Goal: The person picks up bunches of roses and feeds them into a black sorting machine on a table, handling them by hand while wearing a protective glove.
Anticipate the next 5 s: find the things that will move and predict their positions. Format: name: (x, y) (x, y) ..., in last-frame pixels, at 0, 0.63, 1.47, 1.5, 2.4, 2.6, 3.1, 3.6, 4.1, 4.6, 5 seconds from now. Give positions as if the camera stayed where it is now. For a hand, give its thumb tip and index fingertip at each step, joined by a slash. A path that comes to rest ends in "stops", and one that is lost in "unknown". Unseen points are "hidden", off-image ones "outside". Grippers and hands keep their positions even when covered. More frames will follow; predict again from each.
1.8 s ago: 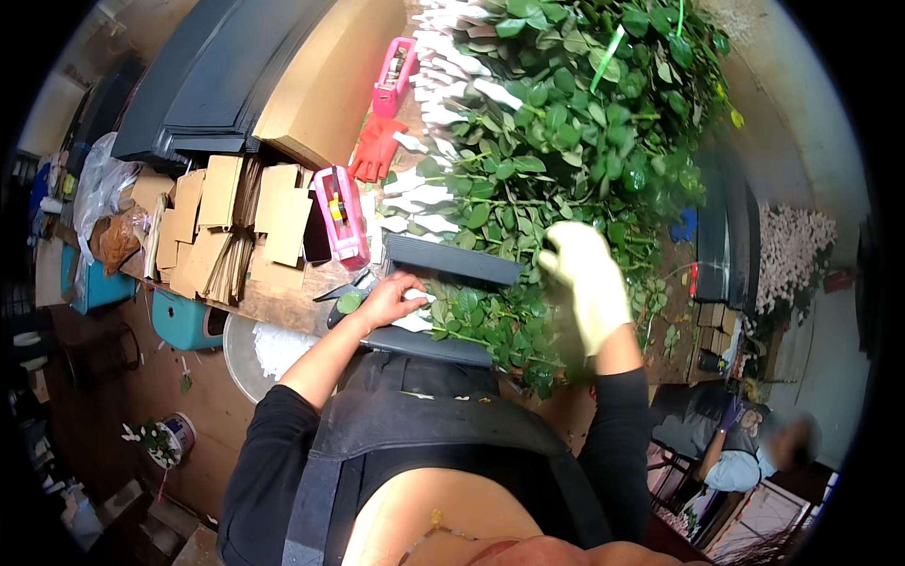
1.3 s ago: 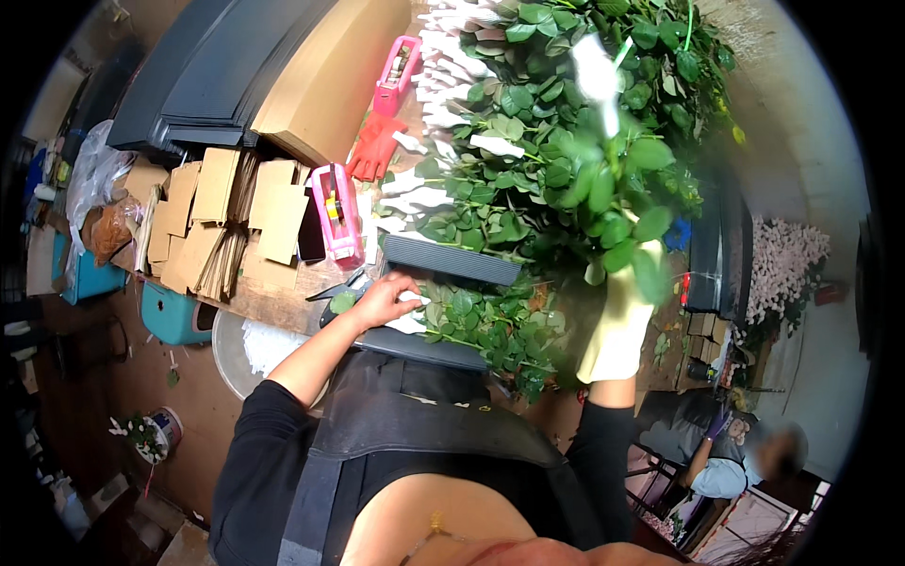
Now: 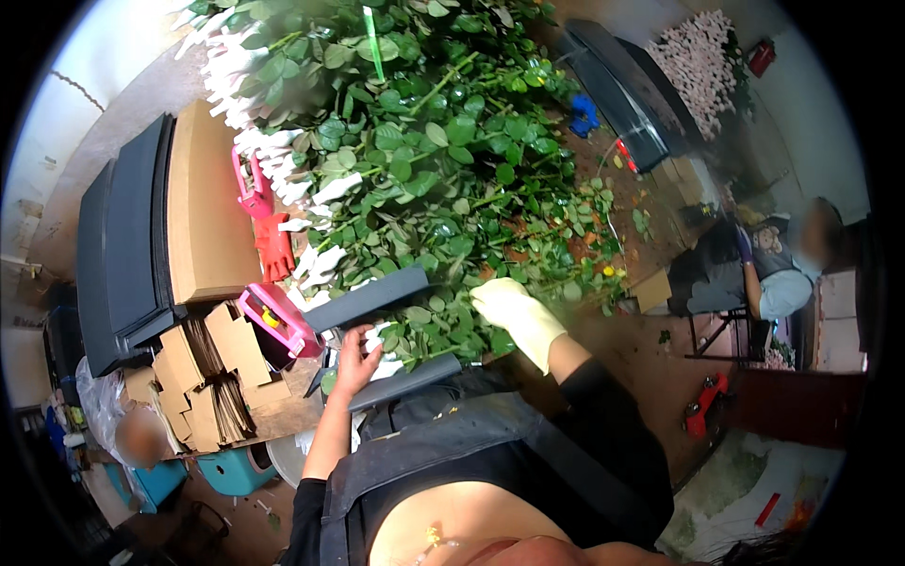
small bunch of netted roses: (417, 163) (336, 181) (430, 215) (430, 209) hidden hidden hidden hidden hidden hidden hidden
leafy rose with netted bud: hidden hidden hidden hidden (437, 185) (419, 127) (438, 93) (432, 161) hidden hidden hidden
right hand: (477, 297)/(483, 297) (383, 156)/(382, 162) (449, 214)/(443, 205) (442, 205)/(435, 191) (461, 189)/(459, 184) (468, 131)/(465, 118) (501, 92)/(487, 79) (473, 177)/(469, 155) (423, 174)/(421, 176) (423, 152)/(418, 148) (429, 177)/(428, 159)

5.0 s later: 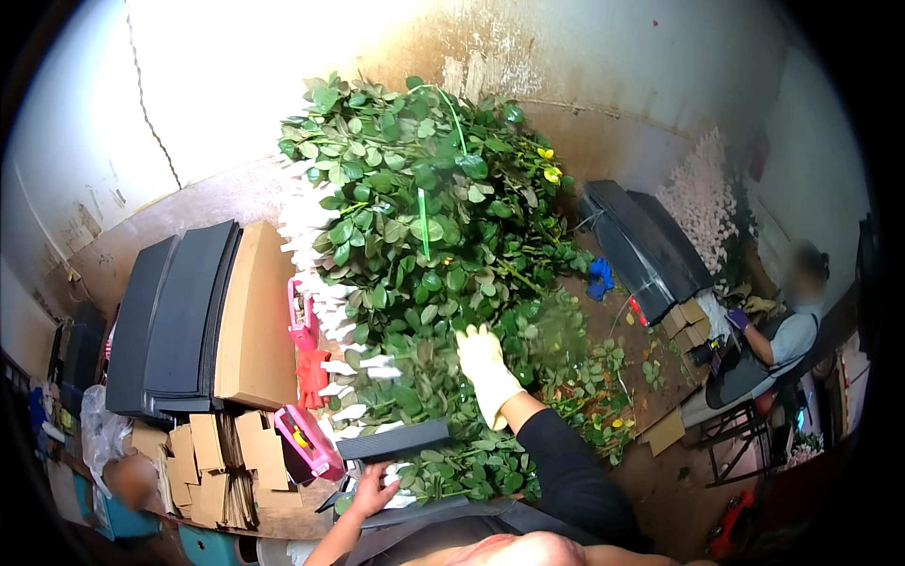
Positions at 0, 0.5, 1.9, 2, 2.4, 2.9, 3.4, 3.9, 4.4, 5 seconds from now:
leafy rose with netted bud: hidden hidden hidden hidden (451, 286) (456, 288) (430, 297) (455, 401) (462, 449) (462, 457)
left hand: (400, 483)/(390, 463) (401, 484)/(391, 464) (395, 482)/(388, 461) (397, 480)/(389, 459) (398, 480)/(390, 458) (400, 480)/(391, 459) (403, 482)/(394, 460) (404, 478)/(398, 457) (405, 478)/(396, 460) (387, 456)/(385, 455)
right hand: (462, 342)/(462, 325) (412, 145)/(416, 140) (483, 362)/(479, 350) (478, 335)/(475, 326) (479, 291)/(473, 283) (506, 290)/(503, 284) (487, 288)/(487, 279) (518, 337)/(515, 325) (507, 432)/(501, 416) (418, 458)/(416, 444)

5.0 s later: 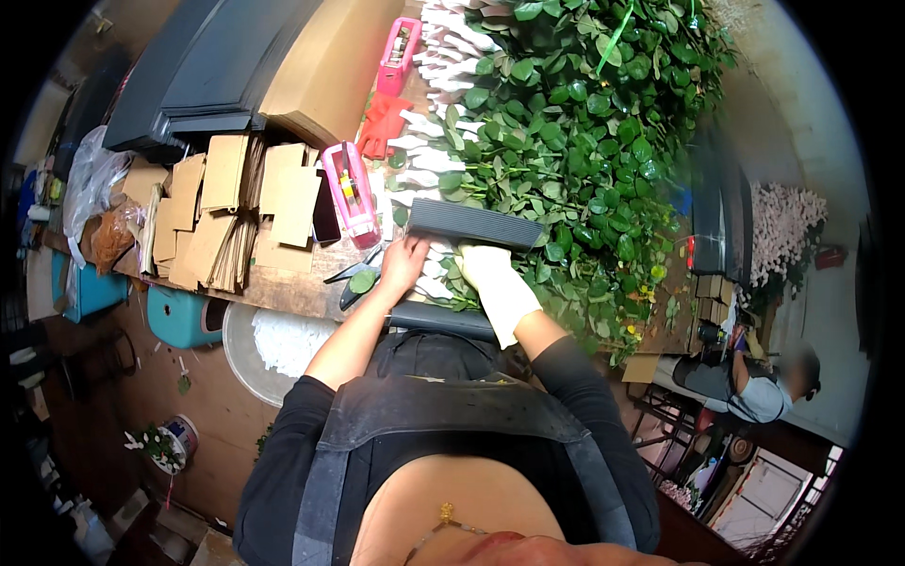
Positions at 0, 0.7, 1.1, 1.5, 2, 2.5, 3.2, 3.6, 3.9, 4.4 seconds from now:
white bud nets: (434, 262) (431, 265) (382, 257) (405, 268) (388, 277) (404, 277) (405, 274) (376, 278) (405, 286) (322, 338)
left hand: (426, 241)/(421, 239) (425, 250)/(416, 254) (396, 253)/(386, 258) (414, 259)/(411, 267) (405, 289)/(393, 266) (418, 282)/(406, 279) (392, 263)/(394, 267) (399, 281)/(378, 283) (423, 290)/(407, 296) (318, 326)/(316, 330)
right hand: (457, 255)/(460, 240) (448, 257)/(453, 241) (456, 271)/(460, 257) (452, 271)/(459, 261) (461, 290)/(461, 285) (452, 297)/(452, 296) (452, 285)/(453, 279) (448, 298)/(456, 288) (450, 299)/(446, 296) (441, 297)/(440, 294)

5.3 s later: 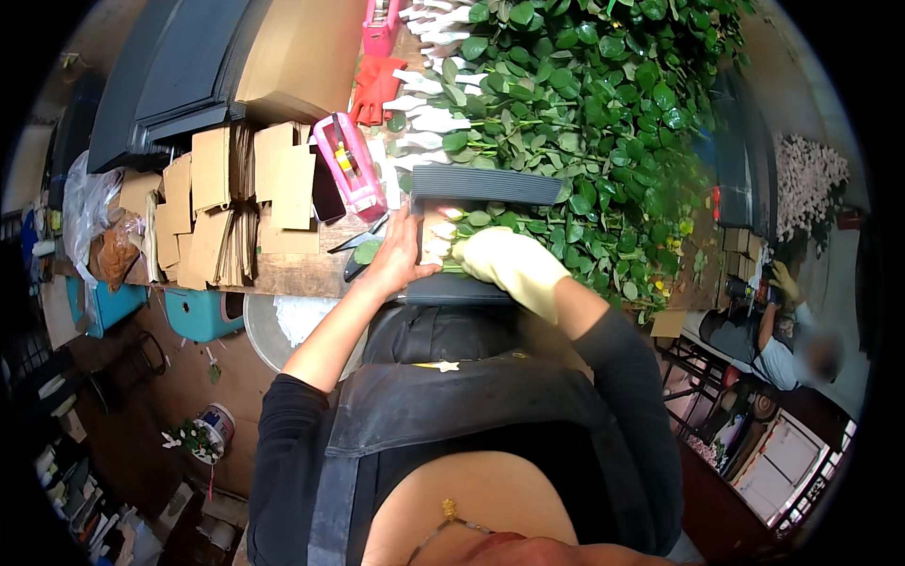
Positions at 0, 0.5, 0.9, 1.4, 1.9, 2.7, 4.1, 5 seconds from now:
left hand: (434, 269)/(415, 212) (436, 269)/(422, 217) (436, 269)/(413, 214) (439, 259)/(428, 219) (438, 256)/(432, 218) (445, 238)/(430, 218) (438, 225)/(424, 213) (397, 229)/(396, 219)
right hand: (474, 261)/(466, 258) (449, 244)/(447, 237) (436, 240)/(434, 230) (456, 239)/(458, 229) (453, 237)/(459, 231) (454, 216)/(464, 213) (463, 221)/(450, 212) (472, 251)/(472, 242)

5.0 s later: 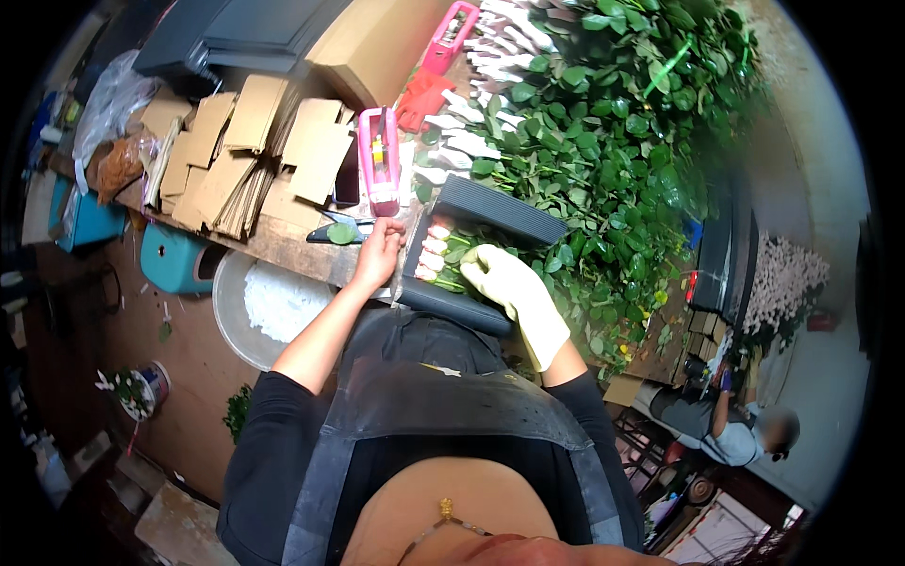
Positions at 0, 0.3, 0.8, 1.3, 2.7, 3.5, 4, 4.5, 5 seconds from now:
black corrugated wrapping sheet: (499, 214) (499, 214) (499, 214) (499, 214) (550, 159) (502, 191) (490, 191) (501, 196) (498, 192)
small brown cardboard piece: hidden hidden hidden (321, 160) (321, 160) (321, 160) (321, 160) (322, 155) (459, 259)
left hand: (398, 235)/(399, 226) (388, 247)/(389, 241) (431, 267)/(416, 229) (432, 264)/(418, 224) (420, 228)/(408, 227) (450, 266)/(472, 239) (457, 272)/(467, 243) (465, 263)/(485, 241) (457, 275)/(475, 247)
right hand: (467, 270)/(467, 263) (435, 273)/(443, 263) (442, 265)/(441, 256) (450, 266)/(447, 257) (523, 258)/(517, 249) (457, 285)/(458, 279) (466, 221)/(473, 203) (324, 187)/(316, 160) (475, 259)/(470, 258)

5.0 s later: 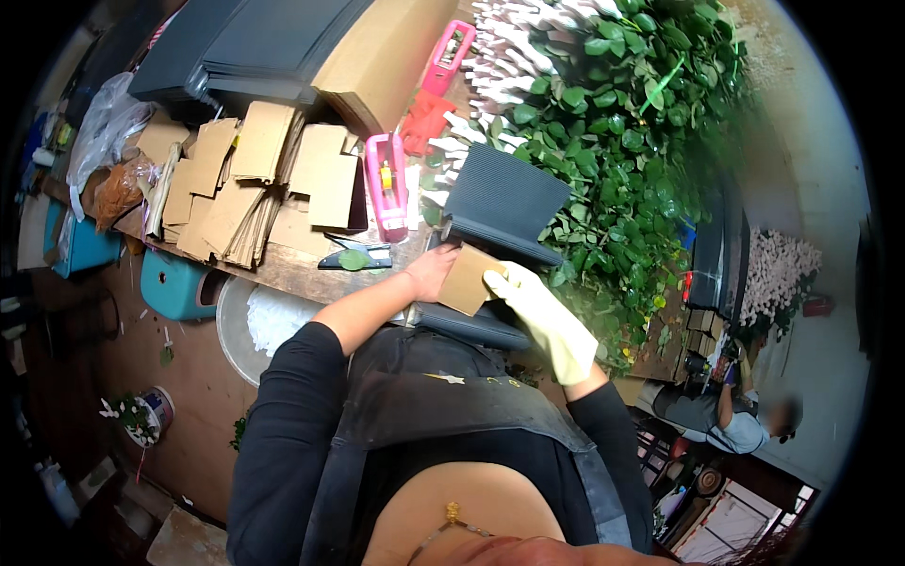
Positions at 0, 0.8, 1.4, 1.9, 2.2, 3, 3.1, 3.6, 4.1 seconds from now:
black corrugated wrapping sheet: (502, 212) (520, 207) stops
leafy rose with netted bud: hidden hidden hidden (631, 208) (633, 228) (537, 330) (543, 327) (560, 333) (560, 333)
leafy rose with netted bud: hidden hidden hidden hidden hidden hidden hidden (588, 237) (615, 198)
left hand: (464, 293)/(480, 265) (418, 291)/(404, 298) (433, 296)/(441, 274) (426, 294)/(436, 272) (429, 286)/(436, 271) (434, 305)/(446, 283) (435, 305)/(441, 289) stops
right hand: (485, 280)/(479, 278) (463, 272)/(466, 279) (488, 292)/(493, 295) (597, 211)/(602, 205) (609, 230)/(608, 223) (566, 341)/(565, 333) (581, 330)/(578, 322) (609, 251)/(608, 239) (657, 260)/(657, 246)

